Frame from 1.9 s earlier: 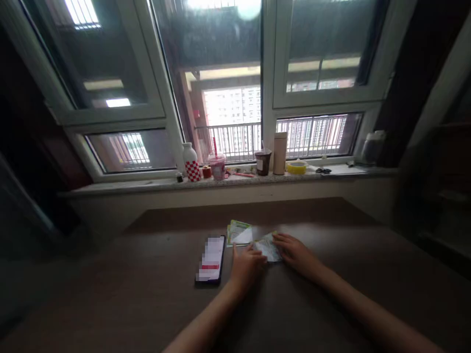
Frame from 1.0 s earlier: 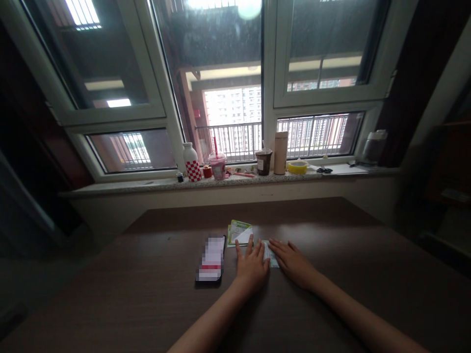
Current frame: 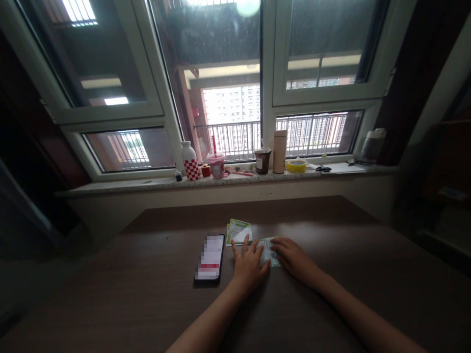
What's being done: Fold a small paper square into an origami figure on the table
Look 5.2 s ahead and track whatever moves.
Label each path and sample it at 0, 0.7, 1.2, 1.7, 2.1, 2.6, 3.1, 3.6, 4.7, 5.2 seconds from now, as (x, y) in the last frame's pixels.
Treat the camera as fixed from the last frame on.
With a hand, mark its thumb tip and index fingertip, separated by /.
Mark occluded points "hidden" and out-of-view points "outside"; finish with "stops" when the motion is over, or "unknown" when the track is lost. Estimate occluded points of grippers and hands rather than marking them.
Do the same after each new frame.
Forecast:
left hand: (270, 261)/(266, 247) (269, 265)/(265, 253) (267, 259)/(265, 255) (265, 254)/(267, 253) (265, 255)/(268, 254) (267, 255)/(268, 254) (269, 262)/(273, 259) (264, 258)/(265, 254) stops
right hand: (278, 256)/(269, 250) (278, 265)/(273, 258) (276, 252)/(275, 257) (276, 247)/(275, 253) (276, 253)/(273, 251) (278, 254)/(272, 255) (276, 255)/(270, 247) (276, 254)/(268, 247) (272, 255)/(265, 248) (272, 255)/(265, 249)

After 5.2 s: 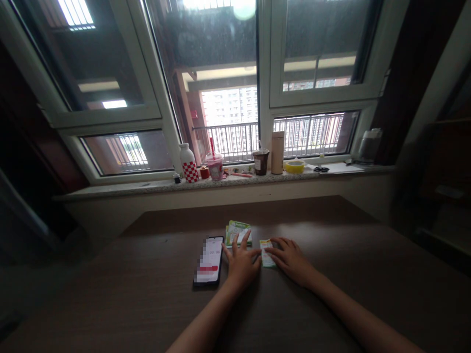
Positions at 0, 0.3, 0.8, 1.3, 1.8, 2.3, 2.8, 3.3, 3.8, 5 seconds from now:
left hand: (261, 258)/(263, 253) (260, 258)/(262, 252) (260, 258)/(262, 251) (261, 257)/(261, 251) (260, 257)/(261, 250) (260, 255)/(261, 249) (262, 256)/(261, 249) (263, 256)/(263, 249) (263, 256)/(262, 249) (264, 256)/(261, 243)

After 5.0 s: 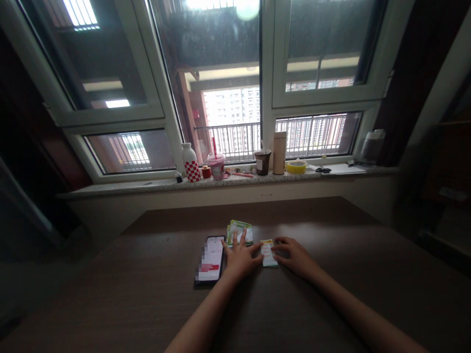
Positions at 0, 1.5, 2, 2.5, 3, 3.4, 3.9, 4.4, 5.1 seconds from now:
right hand: (275, 257)/(272, 250) (278, 251)/(272, 249) (278, 248)/(271, 242) (278, 245)/(273, 238) (274, 248)/(273, 247) (275, 254)/(272, 247) (278, 267)/(273, 248) (278, 254)/(275, 254) (276, 245)/(272, 244)

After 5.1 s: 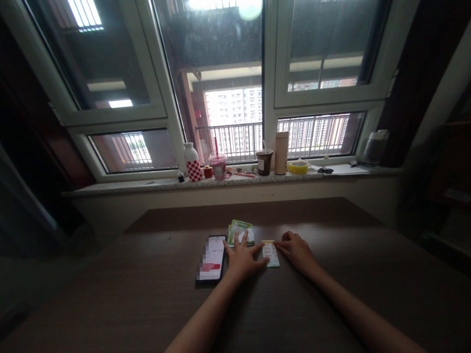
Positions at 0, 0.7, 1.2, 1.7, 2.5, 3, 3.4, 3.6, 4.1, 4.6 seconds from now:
right hand: (277, 245)/(273, 244) (277, 247)/(273, 243) (276, 251)/(274, 247) (278, 261)/(273, 245) (280, 255)/(275, 247) (279, 250)/(274, 248) (278, 246)/(273, 241) (278, 245)/(273, 240) (277, 249)/(273, 245) (276, 251)/(274, 248)

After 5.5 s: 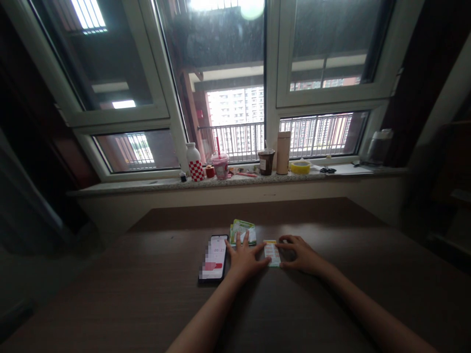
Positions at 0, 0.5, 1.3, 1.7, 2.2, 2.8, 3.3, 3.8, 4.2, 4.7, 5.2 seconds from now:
right hand: (282, 266)/(274, 245) (281, 255)/(277, 248) (279, 247)/(276, 247) (279, 246)/(274, 241) (278, 246)/(274, 240) (278, 247)/(274, 242) (278, 252)/(274, 243) (281, 264)/(275, 244) (281, 263)/(276, 246) (280, 252)/(277, 251) (279, 246)/(274, 241)

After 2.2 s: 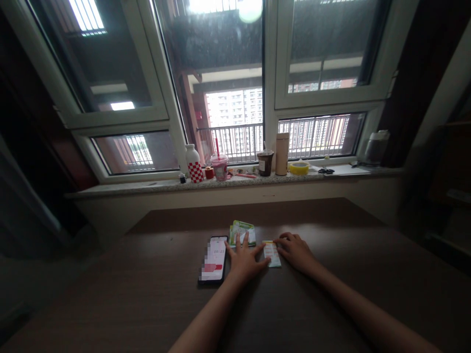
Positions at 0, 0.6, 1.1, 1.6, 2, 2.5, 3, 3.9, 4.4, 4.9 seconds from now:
right hand: (278, 247)/(273, 241) (277, 248)/(274, 243) (277, 252)/(274, 244) (281, 264)/(275, 245) (280, 264)/(276, 247) (280, 252)/(277, 252) (279, 246)/(274, 241) (276, 248)/(274, 245) (278, 259)/(274, 245) (281, 267)/(275, 245)

